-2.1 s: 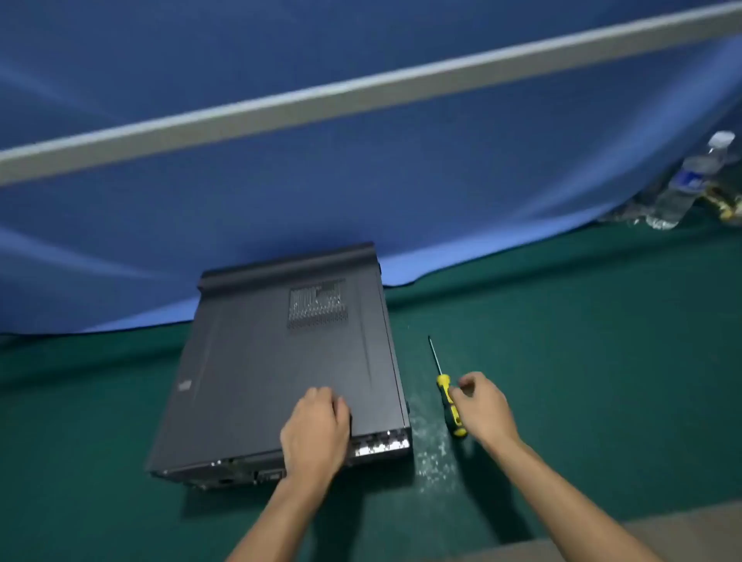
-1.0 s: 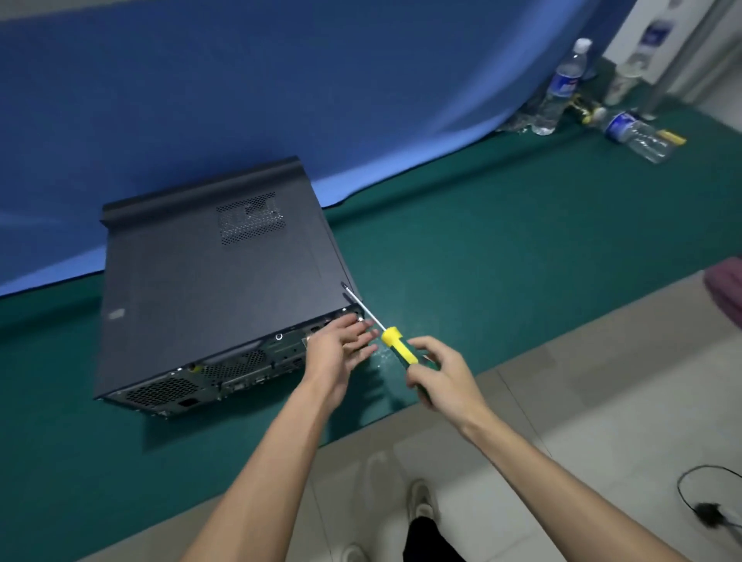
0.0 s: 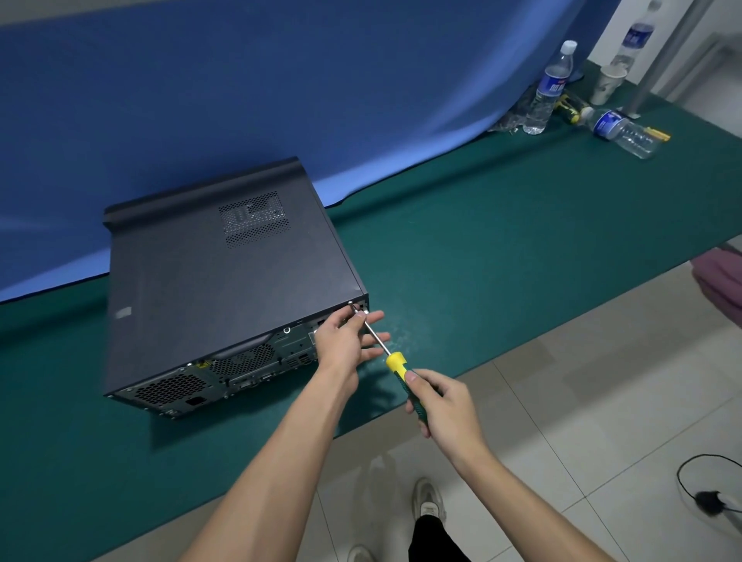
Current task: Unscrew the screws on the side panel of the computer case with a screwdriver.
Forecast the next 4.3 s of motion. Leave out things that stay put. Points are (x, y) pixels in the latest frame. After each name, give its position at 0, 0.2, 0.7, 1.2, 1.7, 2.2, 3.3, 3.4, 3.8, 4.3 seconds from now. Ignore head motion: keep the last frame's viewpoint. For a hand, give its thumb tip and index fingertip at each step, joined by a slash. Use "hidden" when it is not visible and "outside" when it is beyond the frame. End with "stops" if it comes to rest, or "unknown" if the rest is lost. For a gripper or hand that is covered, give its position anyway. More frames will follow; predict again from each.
yellow and green screwdriver: (397, 363) (393, 364) (397, 359) (388, 366) (387, 362) (389, 363) (379, 366) stops
left hand: (363, 314)/(362, 306) (362, 314)/(361, 306) (362, 309)/(363, 306) (366, 315)/(371, 320) (369, 321)/(372, 327) (378, 328)/(384, 338) (375, 325)/(374, 330) (369, 324)/(375, 330) (359, 321)/(374, 333) (359, 318)/(365, 315)
right hand: (406, 371)/(395, 380) (406, 372)/(391, 385) (408, 364)/(398, 387) (385, 371)/(400, 397) (374, 375)/(404, 388) (374, 366)/(387, 387) (367, 370)/(379, 391) (369, 370)/(365, 398) (366, 373)/(359, 403) (372, 375)/(373, 398)

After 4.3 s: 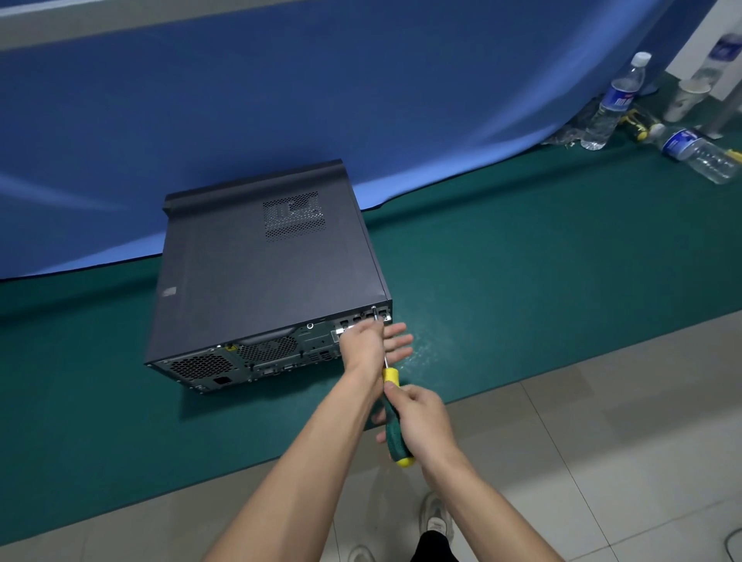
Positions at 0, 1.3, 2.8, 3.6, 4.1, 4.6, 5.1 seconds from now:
yellow and green screwdriver: (391, 375) (406, 256) (391, 229) (254, 330) (221, 426) (233, 421) (232, 422)
small silver screw: (373, 309) hidden (372, 242) hidden hidden hidden hidden
left hand: (380, 323)/(387, 321) (369, 263)/(367, 267) (322, 219)/(318, 220) (208, 350)/(219, 341) (209, 376)/(223, 367) (224, 359)/(233, 353) (225, 359)/(232, 352)
right hand: (385, 381)/(383, 404) (373, 265)/(376, 277) (382, 236)/(381, 237) (250, 326)/(249, 341) (220, 419)/(215, 443) (234, 414)/(224, 437) (235, 413)/(220, 438)

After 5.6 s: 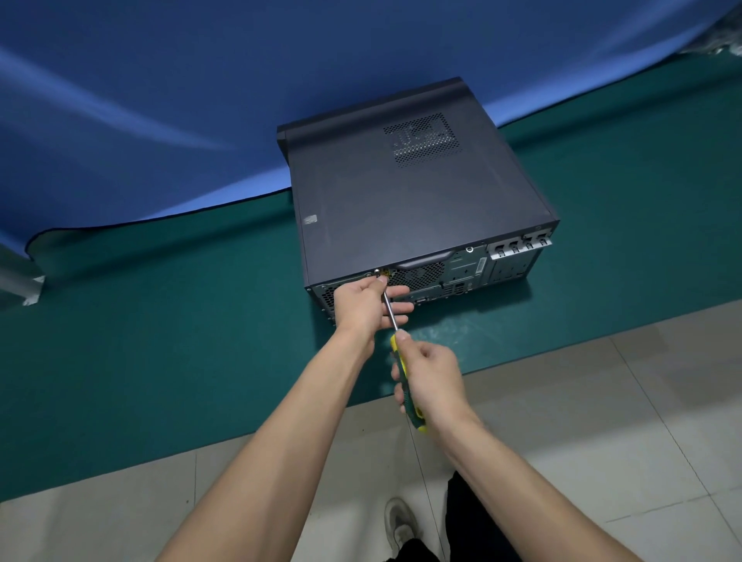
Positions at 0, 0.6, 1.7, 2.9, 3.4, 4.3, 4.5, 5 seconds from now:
yellow and green screwdriver: (399, 342) (393, 343) (400, 343) (397, 343) (395, 346) (439, 323) (479, 299) (557, 168)
small silver screw: (377, 272) (376, 271) (377, 272) (377, 273) (377, 274) hidden hidden (500, 187)
left hand: (383, 279)/(391, 282) (391, 285)/(395, 296) (393, 288)/(399, 298) (382, 283)/(387, 295) (384, 285)/(389, 283) (381, 276)/(386, 276) (388, 270)/(397, 275) (508, 172)/(491, 182)
right hand: (398, 331)/(393, 361) (375, 346)/(387, 370) (379, 348)/(391, 364) (375, 345)/(380, 369) (381, 345)/(382, 364) (426, 332)/(432, 337) (439, 296)/(458, 324) (505, 171)/(508, 185)

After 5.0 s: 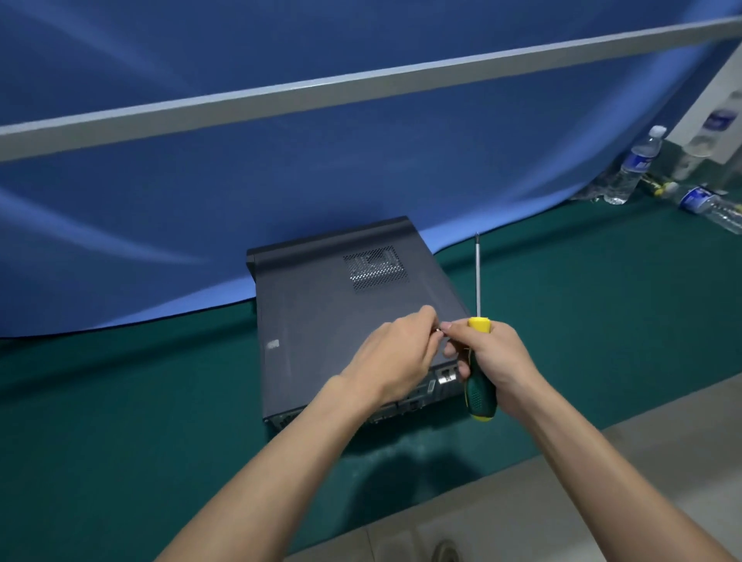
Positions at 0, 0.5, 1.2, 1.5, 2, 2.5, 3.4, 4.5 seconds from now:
yellow and green screwdriver: (479, 326) (514, 287) (452, 293) (467, 293) (498, 307) (387, 458) (351, 485) (342, 479)
small silver screw: (439, 328) (486, 291) hidden hidden hidden hidden hidden hidden
left hand: (441, 327)/(429, 334) (413, 283)/(411, 293) (414, 297)/(416, 292) (412, 291)/(413, 294) (412, 306)/(421, 308) (362, 409)/(372, 412) (337, 427)/(332, 408) (335, 417)/(344, 432)
right hand: (440, 324)/(442, 337) (486, 289)/(489, 294) (446, 295)/(450, 300) (455, 292)/(459, 302) (483, 321)/(492, 328) (367, 462)/(369, 477) (343, 487)/(337, 511) (335, 476)/(330, 499)

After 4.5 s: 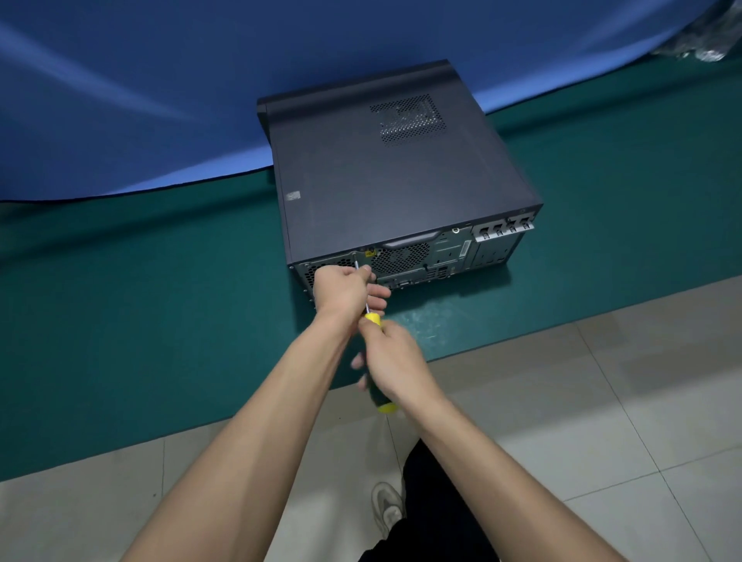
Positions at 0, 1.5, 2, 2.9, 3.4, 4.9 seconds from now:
yellow and green screwdriver: (372, 321) (370, 323) (366, 327) (377, 325) (377, 325) (559, 164)
small silver screw: (355, 257) (354, 255) (353, 255) (353, 256) (355, 259) (496, 178)
left hand: (364, 268)/(374, 281) (370, 275)/(373, 286) (363, 275)/(374, 287) (371, 276)/(375, 281) (369, 278)/(376, 281) (500, 175)/(500, 169)
right hand: (365, 316)/(359, 339) (352, 327)/(359, 349) (351, 322)/(344, 351) (376, 328)/(369, 351) (364, 319)/(360, 344) (504, 172)/(505, 183)

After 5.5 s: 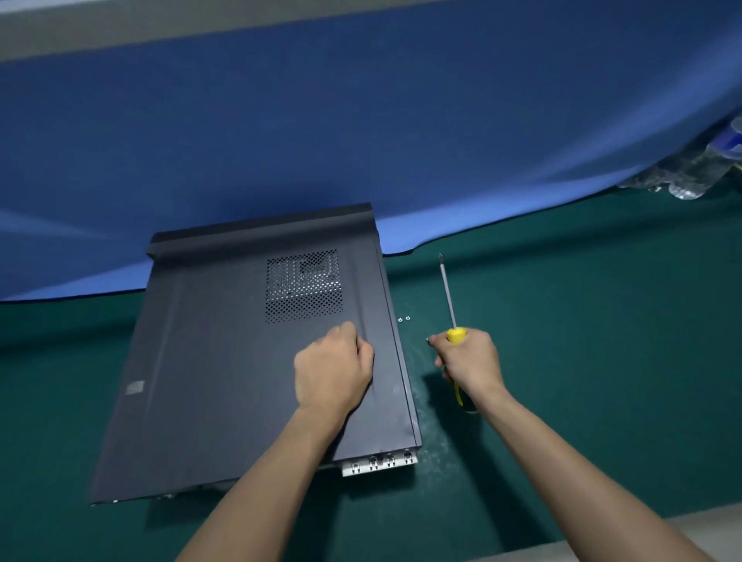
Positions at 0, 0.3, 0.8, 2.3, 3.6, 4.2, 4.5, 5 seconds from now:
yellow and green screwdriver: (457, 335) (422, 318) (429, 319) outside outside outside outside outside
small silver screw: (428, 338) (416, 332) (400, 323) hidden hidden hidden hidden hidden
small silver screw: hidden hidden hidden (97, 524) (98, 523) (117, 504) (115, 507) (113, 510)
left hand: (354, 338)/(347, 354) (355, 352)/(350, 355) (356, 353)/(350, 355) (103, 550)/(116, 522) (115, 533)/(133, 501) (118, 532)/(107, 553) (104, 532)/outside (120, 542)/outside
right hand: (432, 334)/(431, 349) (407, 320)/(410, 333) (417, 326)/(421, 333) outside outside outside outside outside

